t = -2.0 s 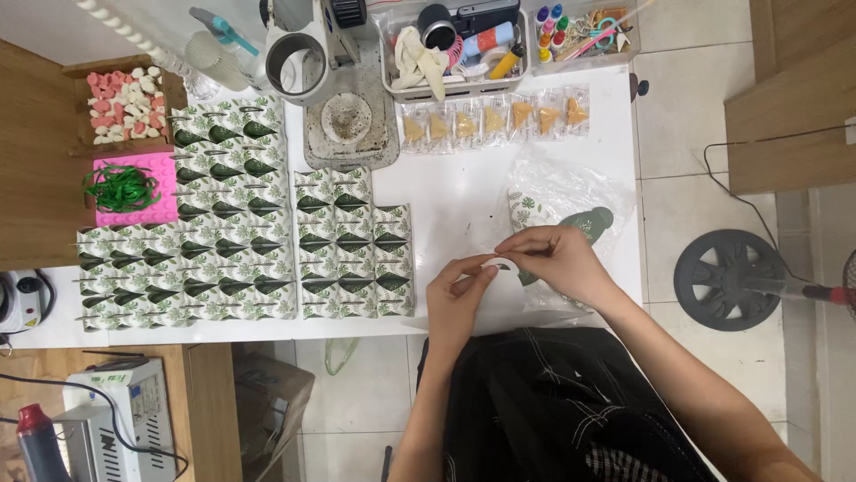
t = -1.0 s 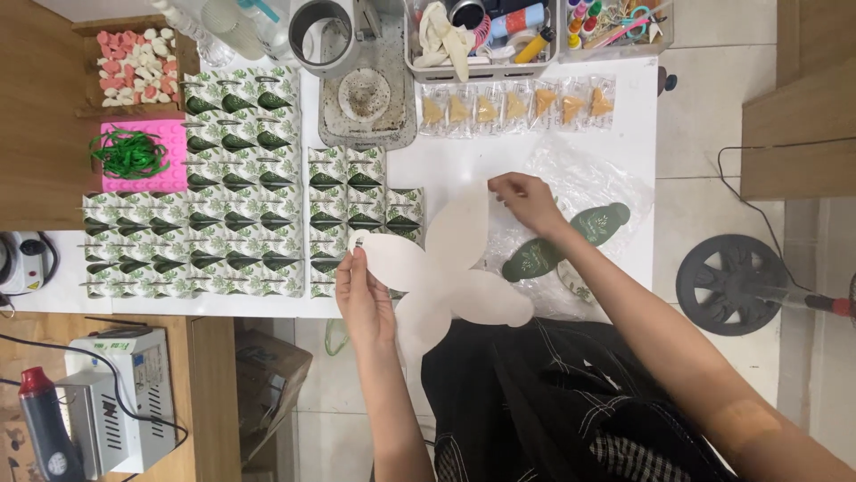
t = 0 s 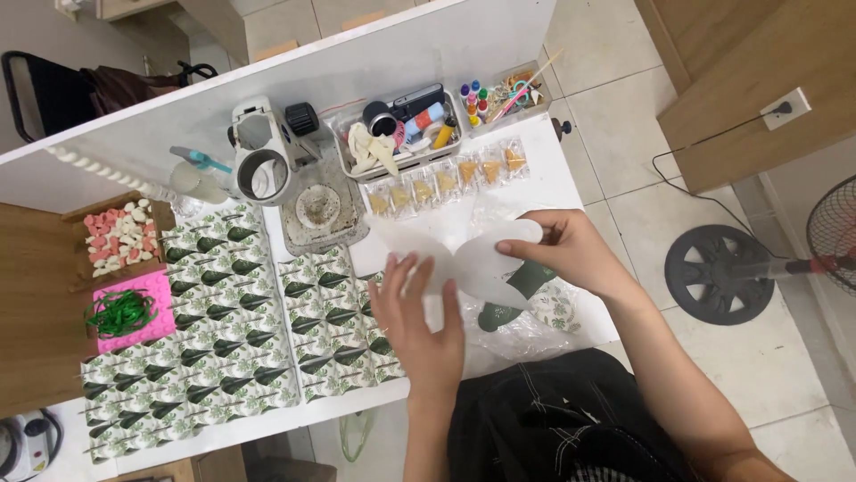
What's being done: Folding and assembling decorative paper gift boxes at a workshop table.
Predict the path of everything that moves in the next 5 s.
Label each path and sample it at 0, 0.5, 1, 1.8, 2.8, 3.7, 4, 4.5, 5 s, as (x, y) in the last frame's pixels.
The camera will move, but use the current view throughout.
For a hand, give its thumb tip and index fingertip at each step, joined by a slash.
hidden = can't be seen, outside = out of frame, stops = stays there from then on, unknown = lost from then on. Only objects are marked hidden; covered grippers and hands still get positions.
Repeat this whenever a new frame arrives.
petal-shaped paper gift box blank: (452, 261) (483, 291) (486, 317) (460, 337) (427, 339) (444, 298) (450, 265) (486, 287) (488, 291)
left hand: (441, 286)/(416, 265) (472, 261)/(466, 249) (475, 272)/(473, 261) (460, 308)/(444, 291) (435, 325)/(414, 293) (362, 296)/(355, 293) (427, 245)/(404, 216) (466, 242)/(462, 221) (472, 245)/(466, 229)
right hand: (505, 248)/(503, 247) (493, 244)/(493, 238) (495, 261)/(485, 263) (475, 294)/(458, 285) (451, 239)/(444, 215) (455, 222)/(446, 203) (466, 233)/(466, 223) (481, 233)/(488, 218) (478, 237)/(484, 218)

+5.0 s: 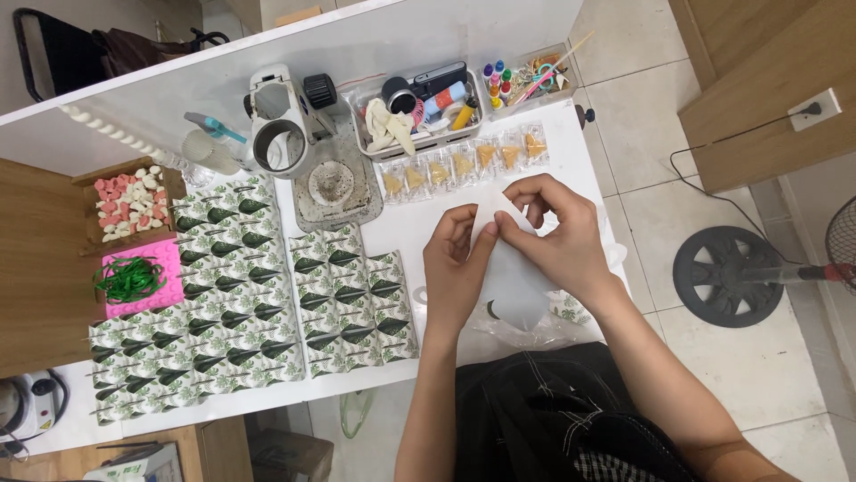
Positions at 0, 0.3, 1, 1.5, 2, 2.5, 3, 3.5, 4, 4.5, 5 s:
petal-shaped paper gift box blank: (506, 274) (505, 276) (456, 315) (430, 337) (377, 328) (446, 245) (518, 232) (563, 269) (570, 252) (555, 230) (507, 226)
left hand: (492, 227)/(486, 210) (492, 232)/(493, 215) (461, 273)/(455, 254) (419, 303)/(420, 294) (269, 338)/(275, 325) (358, 269)/(370, 247) (480, 229)/(457, 189) (571, 244)/(556, 193) (516, 221)/(518, 186) (418, 229)/(483, 188) (492, 239)/(428, 204)
right hand: (500, 218)/(508, 198) (508, 217)/(505, 203) (482, 246)/(466, 237) (431, 274)/(411, 252) (450, 261)/(446, 256) (569, 190)/(490, 203) (566, 220)/(562, 182) (568, 261)/(596, 207) (719, 279)/(633, 202) (600, 212)/(581, 203) (565, 222)/(549, 212)

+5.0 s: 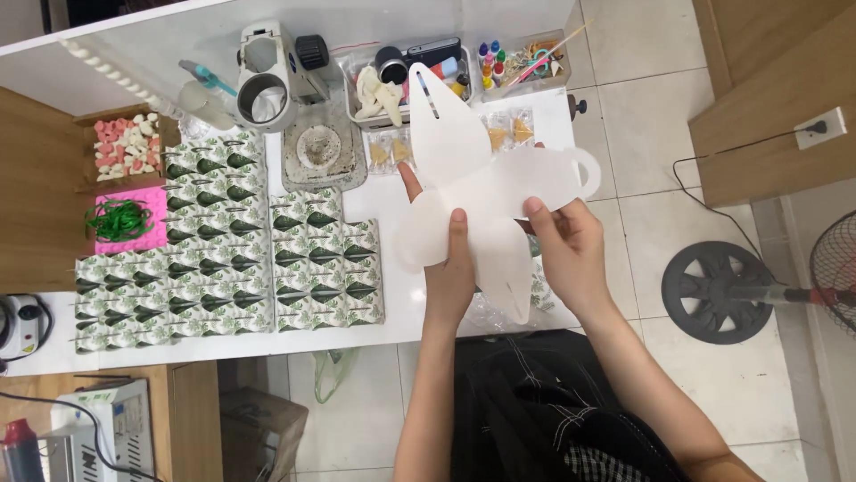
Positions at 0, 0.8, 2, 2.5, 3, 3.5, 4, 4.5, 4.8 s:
petal-shaped paper gift box blank: (477, 198) (473, 213) (467, 259) (457, 257) (452, 236) (455, 180) (471, 227) (478, 245) (472, 247)
left hand: (458, 209)/(400, 168) (457, 237)/(418, 160) (491, 226)/(478, 214) (478, 216)/(470, 208) (458, 199)/(445, 188) (369, 165)/(342, 147) (507, 225)/(470, 133) (497, 227)/(467, 131) (492, 221)/(468, 135)
right hand: (536, 201)/(524, 190) (503, 221)/(498, 182) (511, 220)/(495, 189) (529, 166)/(475, 195) (526, 171)/(474, 172) (520, 229)/(533, 180) (508, 211)/(504, 165) (535, 201)/(489, 183) (539, 178)/(477, 201)

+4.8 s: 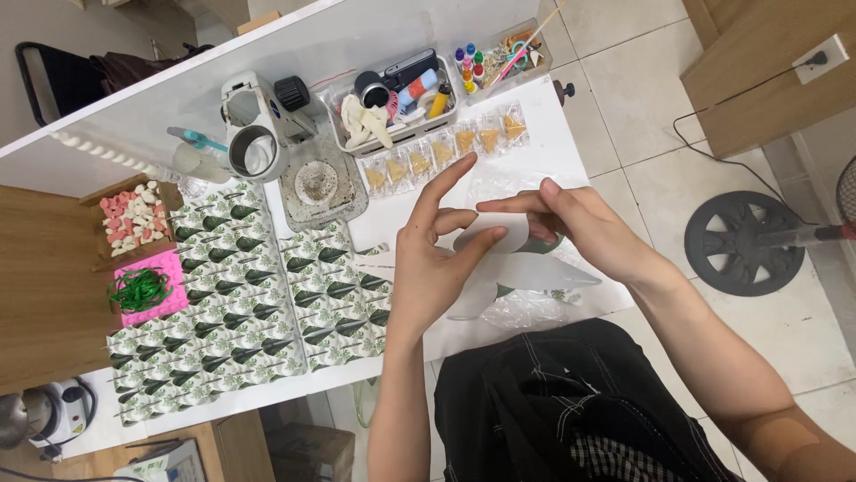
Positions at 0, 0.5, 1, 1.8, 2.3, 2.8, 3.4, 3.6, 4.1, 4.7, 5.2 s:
petal-shaped paper gift box blank: (488, 261) (461, 247) (466, 254) (510, 251) (503, 245) (497, 206) (492, 180) (485, 182) (481, 175) stops
left hand: (503, 232)/(464, 151) (408, 205)/(389, 179) (402, 256)/(359, 257) (480, 264)/(460, 250) (487, 256)/(475, 242) (464, 211)/(453, 198) (467, 183)/(453, 159) (456, 186)/(445, 162) (439, 173)/(431, 150) (426, 175)/(403, 152) (413, 177)/(395, 149)
right hand: (544, 180)/(485, 211) (624, 115)/(583, 69) (520, 265)/(521, 239) (549, 248)/(556, 234) (534, 243)/(540, 228) (533, 197)/(527, 220) (515, 159)/(509, 133) (507, 162)/(504, 135) (510, 149)/(506, 129) (525, 141)/(522, 119) (539, 137)/(543, 104)

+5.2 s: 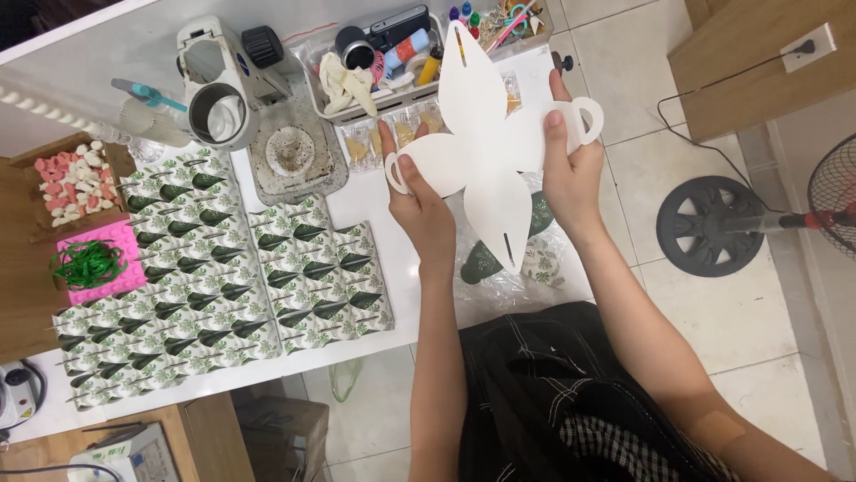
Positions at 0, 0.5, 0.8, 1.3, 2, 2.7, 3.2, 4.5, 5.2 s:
petal-shaped paper gift box blank: (487, 154) (506, 124) (461, 133) (472, 144) (457, 165) (458, 164) (474, 188) (483, 224) (495, 229)
clear packet with orange triangular piece: (512, 96) (512, 96) (512, 96) (512, 96) (512, 96) (512, 96) (512, 96) (518, 133) (491, 221)
left hand: (406, 157)/(384, 122) (517, 201)/(499, 159) (426, 165)/(420, 141) (438, 157)/(438, 142) (417, 167)/(409, 145) (397, 172)/(391, 147) (401, 199)/(405, 179) (452, 243)/(438, 224) (462, 243)/(424, 233)
right hand: (552, 117)/(557, 77) (579, 143)/(617, 104) (582, 193)/(558, 123) (514, 120)/(500, 115) (481, 141)/(482, 120) (512, 132)/(506, 111) (549, 147)/(532, 138) (529, 134)/(540, 119) (494, 225)/(503, 206)

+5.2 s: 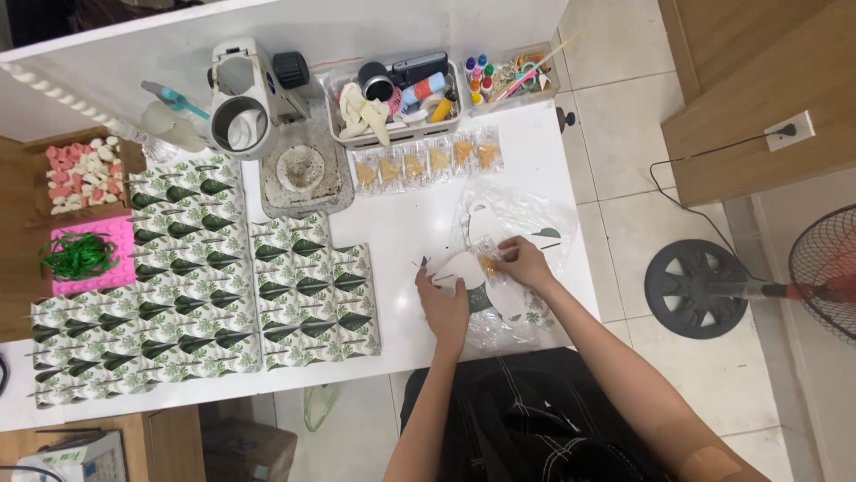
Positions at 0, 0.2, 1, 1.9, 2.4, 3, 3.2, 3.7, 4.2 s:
left hand: (459, 281)/(423, 267) (460, 276)/(441, 251) (472, 272)/(436, 266) (489, 257)/(461, 243) (491, 260)/(474, 229) (501, 274)/(493, 239) (497, 271)/(487, 236) (496, 263)/(491, 230) (486, 258)/(487, 253)
right hand: (491, 266)/(501, 249) (489, 263)/(503, 249) (543, 280)/(571, 279) (510, 259)/(526, 254) (509, 261)/(523, 251) (510, 275)/(513, 248) (509, 270)/(508, 251) (495, 257)/(497, 248) (505, 258)/(500, 250)

